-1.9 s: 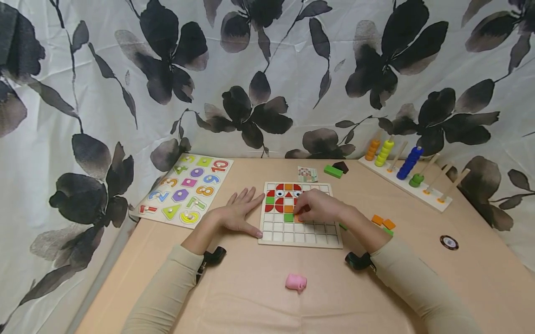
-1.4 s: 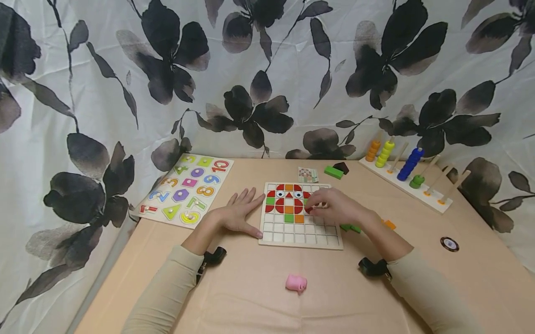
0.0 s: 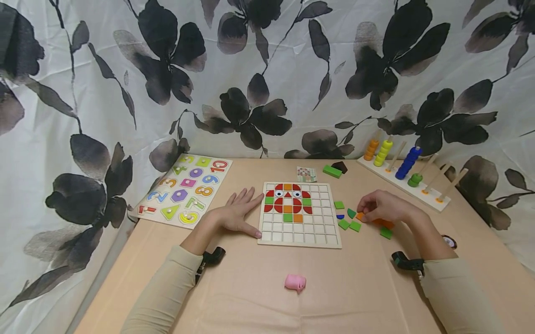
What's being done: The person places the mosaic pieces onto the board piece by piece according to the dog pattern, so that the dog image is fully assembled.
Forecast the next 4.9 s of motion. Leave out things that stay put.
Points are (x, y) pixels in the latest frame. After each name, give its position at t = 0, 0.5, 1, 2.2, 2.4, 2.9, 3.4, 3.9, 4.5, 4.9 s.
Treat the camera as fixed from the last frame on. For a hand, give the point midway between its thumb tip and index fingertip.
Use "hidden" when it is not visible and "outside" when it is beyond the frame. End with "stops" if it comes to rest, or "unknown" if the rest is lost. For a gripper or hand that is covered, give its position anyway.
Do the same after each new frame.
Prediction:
orange square tile: (361, 217) (350, 202) (312, 212) (308, 219) stops
dark green quarter-circle tile: (351, 212) (351, 212) (351, 212) (351, 212) (351, 212) (351, 212) (352, 213) (347, 205) (322, 212) (318, 218)
right hand: (361, 217) (350, 202) (313, 212) (306, 220) (307, 218) (346, 207) (351, 216) (349, 204) (321, 212) (316, 218)

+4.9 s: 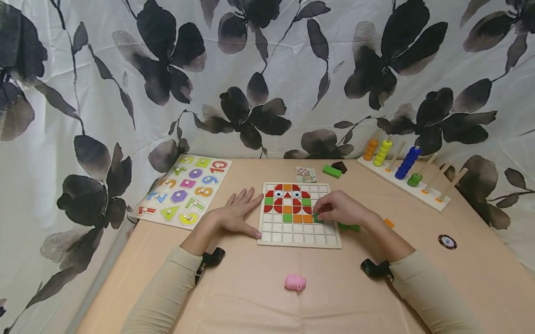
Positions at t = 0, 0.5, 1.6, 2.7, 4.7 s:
blue semicircle tile: hidden hidden (342, 213) (327, 221) (328, 221)
green square tile: (386, 233) (386, 233) (386, 233) hidden (363, 227)
right hand: (315, 218) (316, 218) (342, 215) (326, 224) (365, 226)

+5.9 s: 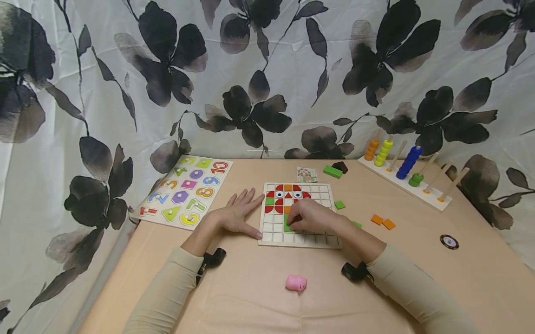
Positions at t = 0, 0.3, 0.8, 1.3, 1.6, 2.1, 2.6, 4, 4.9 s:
orange square tile: (377, 219) (377, 219) (377, 219) (376, 219) (375, 218) (359, 211) (309, 214) (299, 228) (299, 228)
right hand: (287, 229) (292, 222) (347, 204) (377, 219) (376, 219) (361, 209) (310, 213) (324, 209) (386, 225)

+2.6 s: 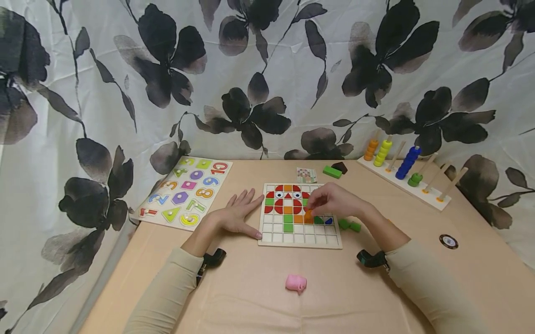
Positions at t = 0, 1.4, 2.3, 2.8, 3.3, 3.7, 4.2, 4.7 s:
orange square tile: (308, 214) (299, 228) stops
orange square tile: hidden hidden (387, 223) (377, 220) (334, 211) (312, 220) (308, 228) (309, 229)
right hand: (309, 213) (323, 209) (386, 225) (376, 219) (334, 207) (312, 218) (306, 228) (306, 228)

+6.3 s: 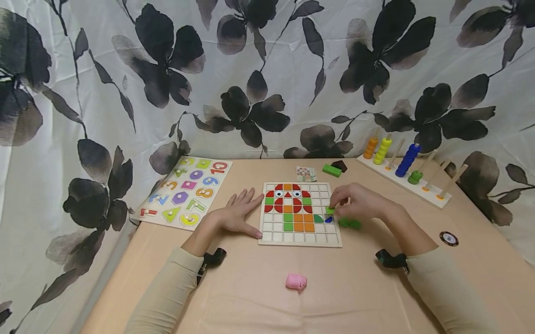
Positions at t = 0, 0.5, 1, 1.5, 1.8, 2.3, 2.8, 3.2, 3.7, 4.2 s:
green square tile: (330, 211) (320, 227) stops
green square tile: (355, 225) (355, 225) (355, 225) (355, 225) (355, 224) (343, 214) (294, 223) (287, 236) stops
right hand: (332, 212) (320, 232) (324, 224) (356, 220) (356, 224) (345, 214) (291, 224) (282, 238) (284, 236) (333, 217)

